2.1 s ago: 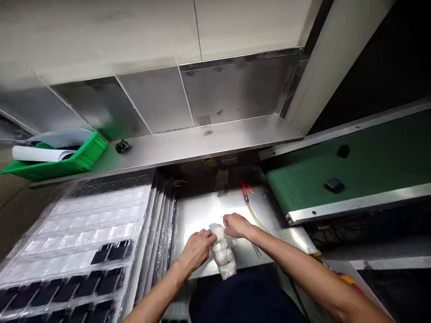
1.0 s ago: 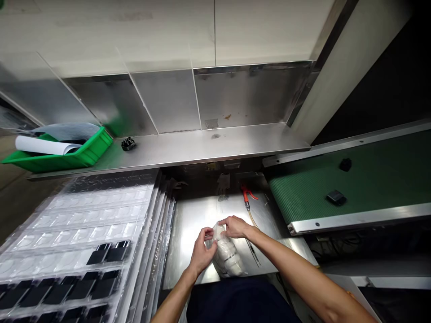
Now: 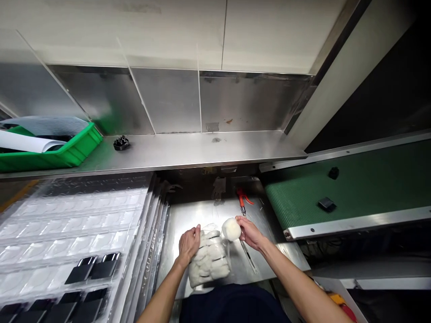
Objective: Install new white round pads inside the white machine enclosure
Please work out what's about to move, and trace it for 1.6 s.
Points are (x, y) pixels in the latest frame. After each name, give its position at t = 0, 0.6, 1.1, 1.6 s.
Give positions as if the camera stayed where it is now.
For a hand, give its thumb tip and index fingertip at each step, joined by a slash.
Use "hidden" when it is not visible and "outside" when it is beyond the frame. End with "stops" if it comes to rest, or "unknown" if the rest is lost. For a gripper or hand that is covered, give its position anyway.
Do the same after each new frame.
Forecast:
clear plastic bag of white pads: (209, 257) (195, 245) stops
white round pad with black backing: (232, 229) (225, 232) (228, 244) (245, 244)
white round pad with black backing: hidden (221, 233) (224, 243) (235, 251)
left hand: (199, 226)/(199, 236) (231, 241)/(222, 225) (232, 250)/(222, 236) (236, 247)/(230, 239)
right hand: (236, 224)/(234, 221) (227, 232)/(227, 227) (232, 240)/(230, 238) (251, 242)/(247, 244)

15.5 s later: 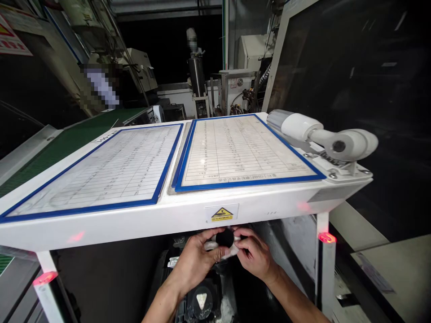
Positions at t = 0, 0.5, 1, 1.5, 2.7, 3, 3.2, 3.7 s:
white round pad with black backing: (226, 241) (230, 242) (228, 242) (222, 235) (218, 233) hidden hidden hidden
white round pad with black backing: (211, 247) (212, 255) (211, 262) (211, 250) hidden hidden hidden hidden
left hand: (229, 248)/(228, 231) (230, 254)/(225, 229) (227, 250)/(227, 234) (222, 232)/(223, 230) (218, 229)/(218, 229) (215, 228)/(215, 224) (216, 229)/(217, 225) (215, 226)/(217, 228)
right hand: (240, 243)/(237, 247) (225, 255)/(224, 223) (220, 255)/(217, 237) (222, 237)/(218, 227) (220, 231)/(226, 219) (224, 235)/(225, 227) (228, 231)/(228, 229) (227, 226)/(228, 226)

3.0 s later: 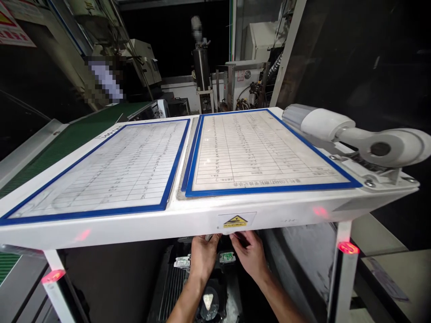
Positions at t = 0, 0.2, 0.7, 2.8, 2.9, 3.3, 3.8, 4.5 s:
right hand: (231, 236)/(232, 228) (236, 232)/(236, 230) (233, 226)/(234, 226) (232, 217)/(231, 212) (235, 217)/(235, 212) (235, 222)/(235, 225) (229, 221)/(232, 215) (234, 219)/(234, 215)

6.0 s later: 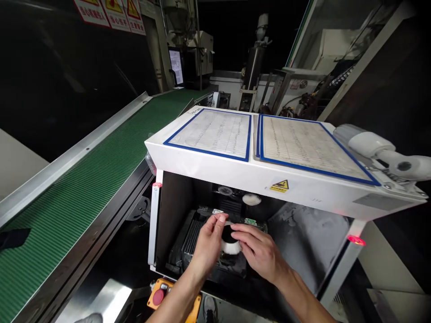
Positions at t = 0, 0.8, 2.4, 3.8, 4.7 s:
white round pad with black backing: (230, 238) (226, 199) (226, 195) (225, 193) (226, 191)
left hand: (224, 219)/(228, 217) (219, 196)/(222, 197) (218, 190)/(220, 190) (223, 187)/(224, 188) (254, 198)/(254, 196)
right hand: (242, 238)/(230, 237) (232, 199)/(230, 199) (231, 192)/(231, 194) unknown

